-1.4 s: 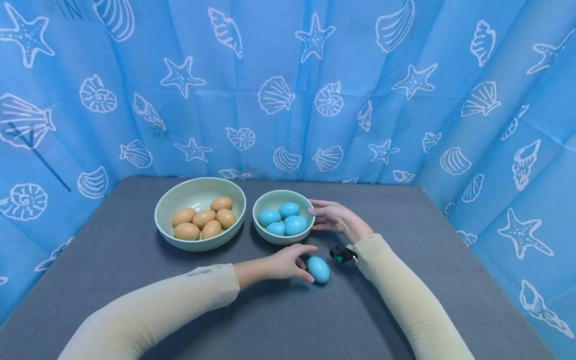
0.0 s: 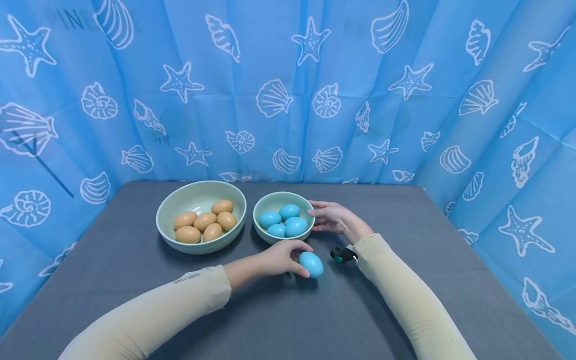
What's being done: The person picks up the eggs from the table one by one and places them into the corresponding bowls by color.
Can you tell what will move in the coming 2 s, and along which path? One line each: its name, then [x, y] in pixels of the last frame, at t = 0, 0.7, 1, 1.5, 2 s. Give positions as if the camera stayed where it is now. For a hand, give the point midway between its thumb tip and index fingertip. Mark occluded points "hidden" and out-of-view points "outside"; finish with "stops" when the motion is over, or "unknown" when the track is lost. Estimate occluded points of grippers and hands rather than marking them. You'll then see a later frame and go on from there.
blue egg: [311, 264] [296, 243] [290, 230] [289, 221] hidden
left hand: [317, 264] [301, 242] [297, 232] [295, 221] unknown

